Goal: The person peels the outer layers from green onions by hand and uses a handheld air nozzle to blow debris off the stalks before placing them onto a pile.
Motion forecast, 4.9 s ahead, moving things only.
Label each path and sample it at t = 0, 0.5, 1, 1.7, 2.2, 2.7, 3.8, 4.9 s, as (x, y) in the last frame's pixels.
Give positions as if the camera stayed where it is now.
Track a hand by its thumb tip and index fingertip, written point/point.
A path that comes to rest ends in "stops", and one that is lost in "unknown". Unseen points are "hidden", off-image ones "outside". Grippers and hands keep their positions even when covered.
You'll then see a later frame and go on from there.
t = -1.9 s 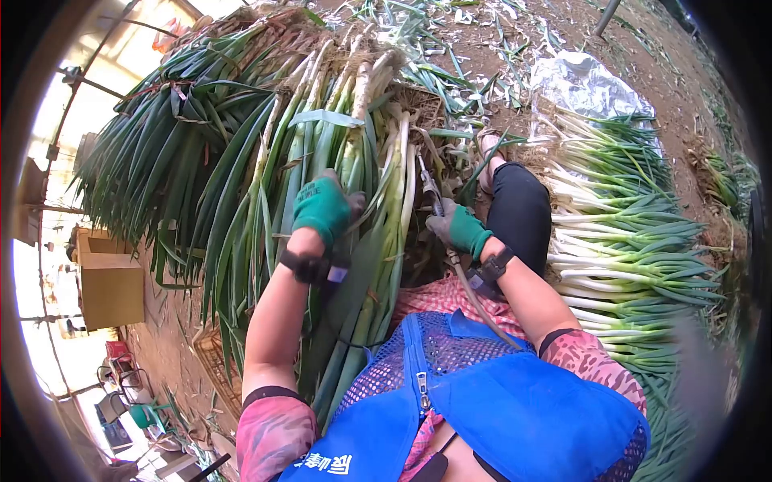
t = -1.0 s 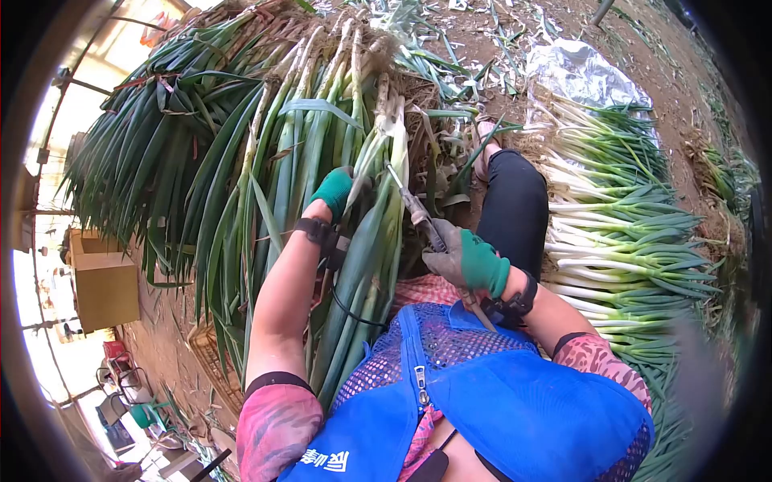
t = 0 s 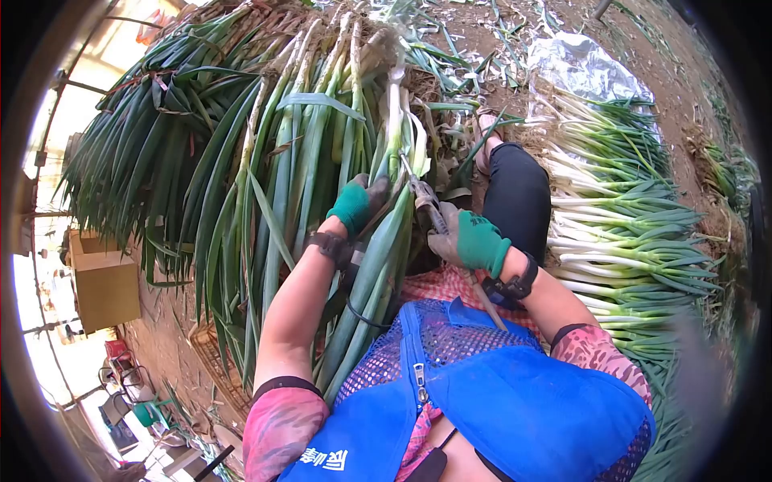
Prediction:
air nozzle with hose: (426, 200) (430, 190) (401, 126) (414, 143) (416, 149) (413, 169) (408, 150) (411, 141)
green onion: (350, 151) (350, 151) (350, 151) (348, 149) (348, 157) (359, 161) (359, 193) (360, 198)
left hand: (382, 183)/(372, 184) (385, 180)/(385, 190) (385, 193)/(378, 198) (362, 161)/(339, 158) (356, 178)/(345, 176) (366, 167)/(358, 163) (367, 195)/(361, 200) (369, 202)/(353, 209)
right hand: (436, 233)/(446, 221) (438, 218)/(450, 205) (408, 153)/(418, 147) (413, 168)/(428, 160) (415, 167)/(429, 161) (413, 195)/(426, 186) (407, 176)/(422, 171) (405, 168)/(419, 166)

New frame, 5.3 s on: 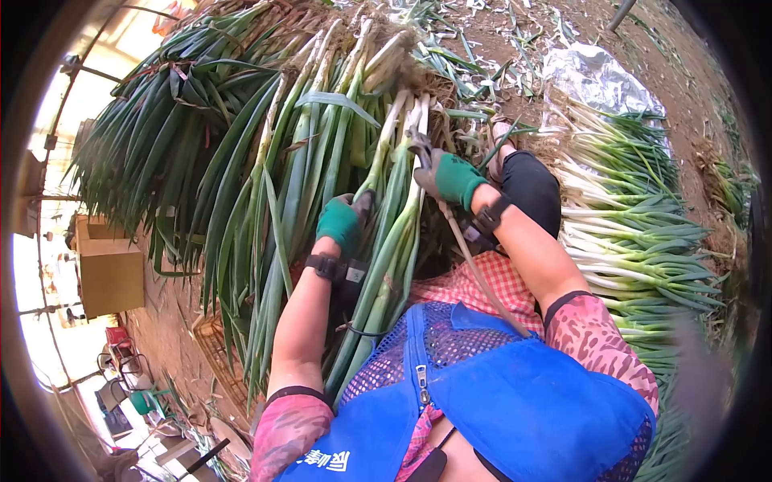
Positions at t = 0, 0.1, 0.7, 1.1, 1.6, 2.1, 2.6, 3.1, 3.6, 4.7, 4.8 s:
air nozzle with hose: (421, 151) (412, 180) (413, 144) (410, 166) (423, 218) (418, 218) (424, 196) (421, 195) (426, 197) stops
green onion: (365, 195) (362, 193) (376, 198) (354, 180) (369, 174) (377, 177) (373, 190) (359, 208) (359, 208) (359, 208) hidden
green onion: hidden hidden hidden hidden (258, 179) (258, 179) (258, 179) (257, 157) (291, 190) (345, 157) (380, 157)
left hand: (369, 195)/(356, 203) (365, 192)/(353, 198) (382, 201)/(367, 207) (359, 181)/(351, 191) (375, 170)/(371, 178) (383, 182)/(366, 182) (378, 195)/(363, 198) (277, 155)/(260, 150) (282, 191)/(277, 194) (361, 156)/(351, 140) (387, 162)/(373, 139)
right hand: (421, 175)/(433, 173) (423, 209)/(433, 199) (412, 168)/(424, 167) (414, 192)/(426, 193) (437, 260)/(444, 237) (428, 258)/(441, 239) (428, 224)/(444, 213) (424, 225)/(437, 214) (428, 226)/(440, 214) stops

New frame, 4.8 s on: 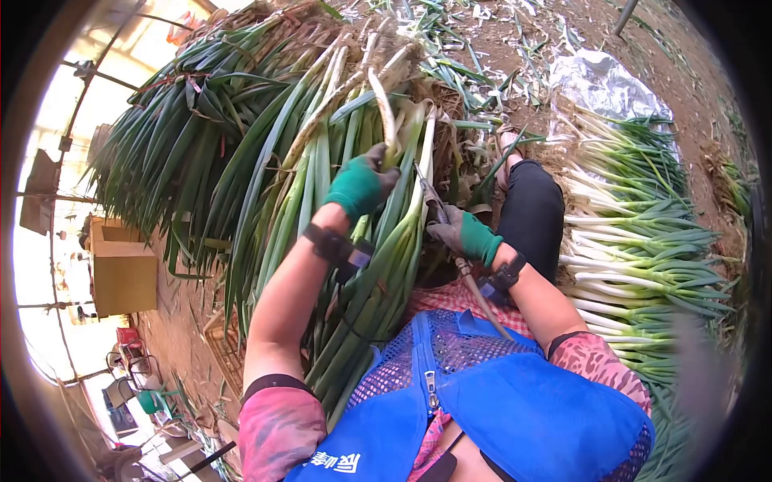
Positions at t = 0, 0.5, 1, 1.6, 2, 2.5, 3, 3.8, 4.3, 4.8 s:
air nozzle with hose: (433, 201) (435, 201) (417, 226) (406, 212) (402, 232) (380, 134) (402, 190) (440, 199) (426, 202) (439, 226)
green onion: (385, 167) (368, 175) (356, 191) (355, 199) (356, 203) (368, 211) (361, 203) (361, 203) hidden hidden
green onion: hidden hidden hidden hidden hidden (272, 177) (272, 177) (266, 189) (352, 210) (352, 214)
left hand: (392, 172)/(379, 151) (377, 177)/(368, 163) (360, 196)/(357, 197) (350, 199)/(360, 206) (348, 202)/(359, 206) (357, 210)/(367, 220) (273, 167)/(267, 160) (276, 198)/(257, 189) (334, 230)/(310, 200) (384, 245)/(372, 253)
right hand: (432, 228)/(443, 221) (432, 223)/(439, 225) (429, 271)/(431, 246) (416, 250)/(418, 226) (416, 268)/(415, 241) (382, 160)/(399, 152) (405, 215)/(420, 206) (439, 228)/(448, 226) (423, 229)/(431, 229) (440, 268)/(448, 253)

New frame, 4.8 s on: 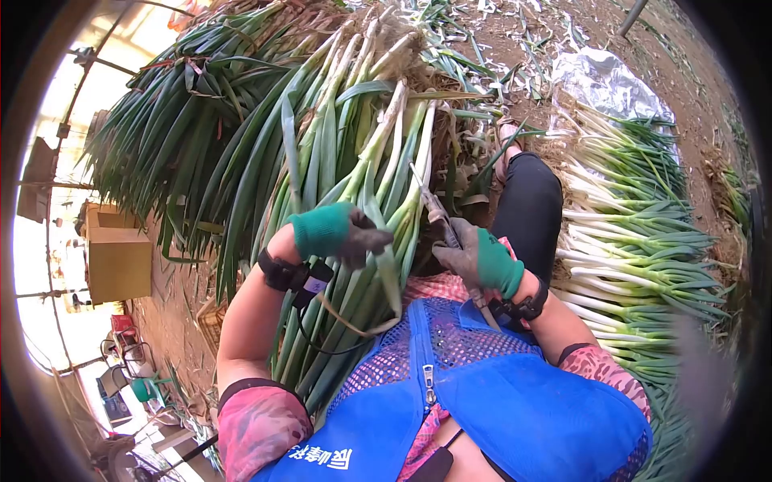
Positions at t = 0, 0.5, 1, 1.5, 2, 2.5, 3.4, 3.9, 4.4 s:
air nozzle with hose: (435, 212) (415, 216) (420, 154) (415, 123) (423, 179) (446, 166) (448, 170) (440, 197) (390, 200)
green onion: (347, 196) (359, 186) (366, 183) (368, 182) (364, 179) (377, 175) (366, 184) hidden hidden
green onion: hidden hidden hidden hidden hidden (298, 165) (317, 186) (363, 179) (333, 165)
left hand: (379, 229)/(367, 238) (364, 191)/(351, 191) (373, 192)/(363, 191) (375, 192)/(369, 201) (362, 188)/(367, 191) (380, 181)/(371, 182) (322, 201)/(306, 193) (366, 185)/(356, 171) (338, 165)/(323, 164)
right hand: (436, 255)/(444, 240) (420, 254)/(430, 236) (414, 183)/(430, 182) (408, 145)/(421, 142) (421, 200)/(433, 200) (439, 179)/(443, 189) (443, 187)/(443, 193) (433, 234)/(445, 228) (398, 235)/(410, 223)

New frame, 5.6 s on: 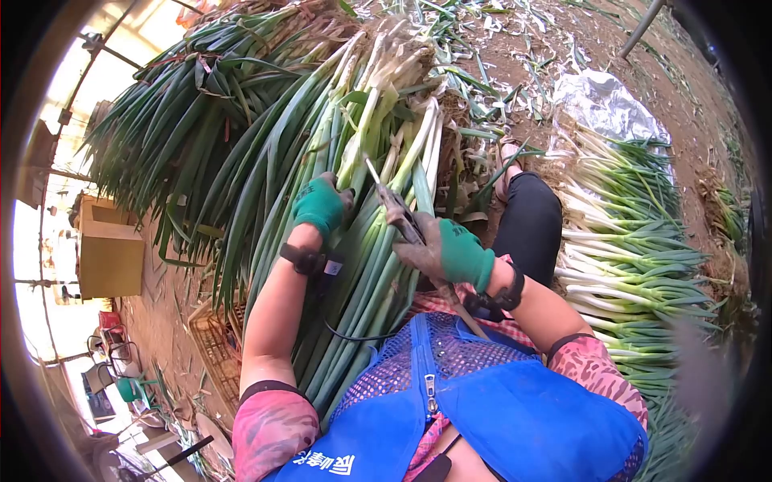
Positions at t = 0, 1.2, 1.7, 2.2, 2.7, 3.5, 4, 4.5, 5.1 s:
air nozzle with hose: (398, 212) (392, 157) (393, 124) (399, 170) (454, 172) (449, 179) (447, 190) (422, 208) (424, 208)
green onion: (344, 181) (351, 188) (349, 193) (335, 185) (374, 191) (364, 194) (364, 194) hidden hidden
green onion: hidden hidden hidden hidden (310, 156) (303, 157) (339, 181) (370, 193) (366, 196)
left hand: (351, 193)/(334, 187) (359, 194)/(345, 194) (355, 194)/(346, 195) (343, 189)/(342, 182) (379, 198)/(365, 187) (301, 165)/(295, 165) (347, 184)/(322, 178) (364, 180)/(352, 191) (365, 201)/(352, 192)
right hand: (401, 248)/(416, 236) (387, 183)/(404, 182) (383, 143)/(406, 140) (405, 192)/(417, 190) (451, 180)/(454, 203) (446, 195)/(448, 208) (445, 213)/(443, 213) (427, 245)/(434, 236) (426, 238)/(435, 240)

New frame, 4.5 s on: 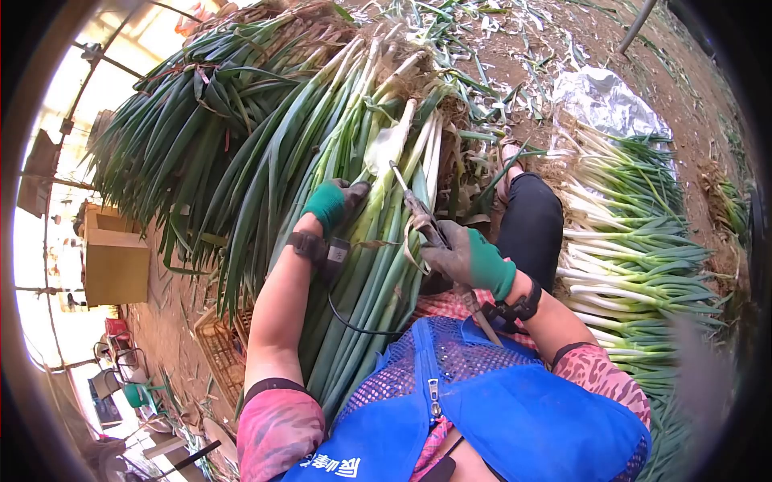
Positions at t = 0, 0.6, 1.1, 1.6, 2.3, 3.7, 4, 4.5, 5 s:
air nozzle with hose: (420, 213) (422, 214) (423, 229) (399, 204) (395, 148) (459, 193) (444, 193) (449, 186) (454, 189)
green onion: (369, 199) (365, 202) (367, 200) (349, 202) (355, 206) (373, 189) (381, 187) stops
green onion: hidden hidden hidden hidden hidden (316, 158) (316, 158) (319, 150) (303, 142)
left hand: (364, 186)/(352, 197) (364, 208)/(352, 199) (374, 215)/(354, 200) (358, 203)/(347, 200) (354, 228)/(366, 212) (363, 175)/(348, 173) (341, 182)/(321, 158) (359, 156)/(333, 149) (304, 151)/(297, 142)
right hand: (425, 251)/(433, 241) (425, 243)/(434, 244) (430, 266)/(439, 256) (400, 230)/(412, 232) (390, 173)/(405, 181) (461, 208)/(458, 219) (447, 207)/(446, 218) (452, 203)/(449, 212) (450, 206)/(453, 215)

